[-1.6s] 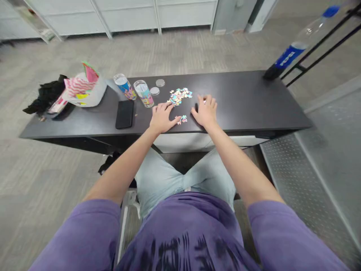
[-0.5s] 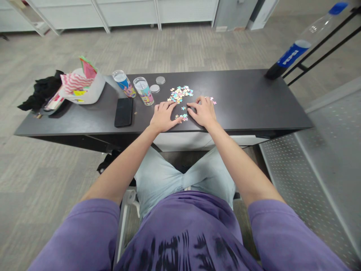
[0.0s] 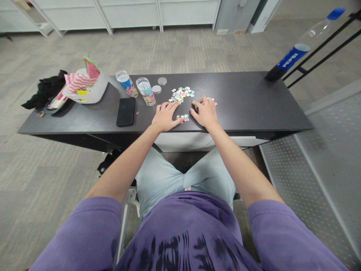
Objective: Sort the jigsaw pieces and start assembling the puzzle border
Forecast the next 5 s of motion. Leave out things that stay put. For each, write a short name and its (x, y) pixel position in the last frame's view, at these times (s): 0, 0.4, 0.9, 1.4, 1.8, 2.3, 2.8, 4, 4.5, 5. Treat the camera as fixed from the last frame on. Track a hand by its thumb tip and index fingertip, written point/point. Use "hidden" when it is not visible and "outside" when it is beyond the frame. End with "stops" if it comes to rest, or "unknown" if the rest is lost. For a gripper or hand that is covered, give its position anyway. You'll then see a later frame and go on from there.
orange patterned jigsaw piece: hidden (181, 102) (184, 106) (184, 107) (187, 107) (186, 107) (191, 105) (192, 105) hidden hidden
right hand: (191, 109)/(190, 105) (194, 109)/(196, 97) (192, 109)/(192, 101) (187, 111)/(184, 106) (189, 110)/(189, 105) (188, 109)/(187, 108) (193, 105)/(192, 106) (194, 113)/(190, 106) (189, 108)/(188, 101) (184, 109)/(181, 104)

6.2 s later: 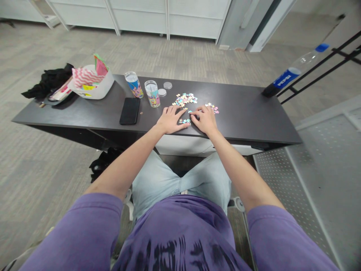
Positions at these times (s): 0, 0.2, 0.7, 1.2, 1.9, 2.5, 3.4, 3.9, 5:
turquoise jigsaw piece: (190, 112) (191, 114) (186, 119) stops
right hand: (191, 115)/(188, 116) (192, 115)/(190, 112) (193, 118)/(185, 119) (195, 116)/(189, 111) (196, 115)/(201, 108) (193, 117)/(191, 110) (192, 114)/(192, 112) (193, 113)/(192, 114) (192, 116)/(191, 115)

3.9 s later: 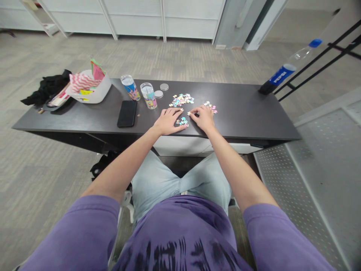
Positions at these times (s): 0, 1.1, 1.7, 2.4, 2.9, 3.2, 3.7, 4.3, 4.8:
left hand: (185, 126)/(184, 112) (185, 125)/(182, 111) (184, 125)/(179, 109) (185, 126)/(183, 111) (184, 126)/(184, 113) (185, 126)/(186, 113) (185, 127)/(186, 115) (185, 126)/(181, 109) (183, 120)/(174, 105)

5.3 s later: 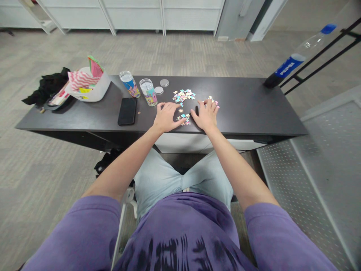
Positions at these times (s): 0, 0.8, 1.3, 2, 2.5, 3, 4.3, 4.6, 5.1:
greenish jigsaw piece: hidden hidden hidden (187, 116) (186, 117) (192, 110) (198, 103) hidden hidden
left hand: (184, 118)/(180, 107) (176, 111)/(178, 109) (175, 109)/(177, 109) (178, 111)/(179, 113) (178, 112)/(179, 113) (177, 111)/(177, 109) (180, 112)/(175, 101) (181, 113)/(181, 105) (183, 115)/(185, 107)
right hand: (192, 110)/(196, 103) (188, 114)/(186, 110) (189, 113)/(188, 109) (184, 119)/(183, 116) (187, 116)/(186, 118) (199, 110)/(194, 107) (193, 111)/(196, 106) (193, 110)/(197, 104) (191, 111)/(193, 108)

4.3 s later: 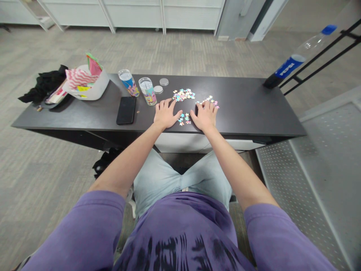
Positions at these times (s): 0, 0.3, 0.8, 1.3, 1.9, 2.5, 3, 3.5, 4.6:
turquoise patterned jigsaw piece: hidden hidden hidden hidden (181, 101) (181, 104) (186, 107) (186, 111) (184, 114)
left hand: (179, 111)/(175, 100) (181, 113)/(180, 105) (183, 115)/(184, 107) (182, 115)/(183, 106) (181, 114)/(180, 103) (182, 115)/(182, 106) (183, 117)/(186, 109) (181, 114)/(180, 104) (174, 110)/(177, 109)
right hand: (192, 111)/(196, 105) (192, 110)/(196, 104) (190, 111)/(192, 108) (191, 111)/(192, 108) (190, 111)/(192, 107) (191, 111)/(192, 107) (189, 111)/(189, 108) (189, 112)/(186, 108) (189, 114)/(186, 111)

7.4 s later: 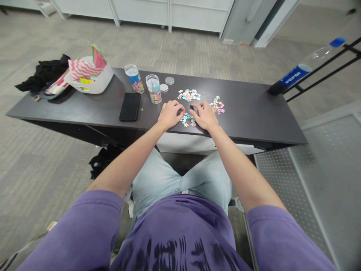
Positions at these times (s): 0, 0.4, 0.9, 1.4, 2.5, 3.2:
yellow and white jigsaw piece: hidden hidden hidden (185, 103) (182, 104) (176, 108)
left hand: (182, 113)/(184, 113) (179, 112)/(183, 108) (180, 112)/(183, 105) (181, 112)/(183, 103) (181, 112)/(186, 107) (177, 109)/(177, 105)

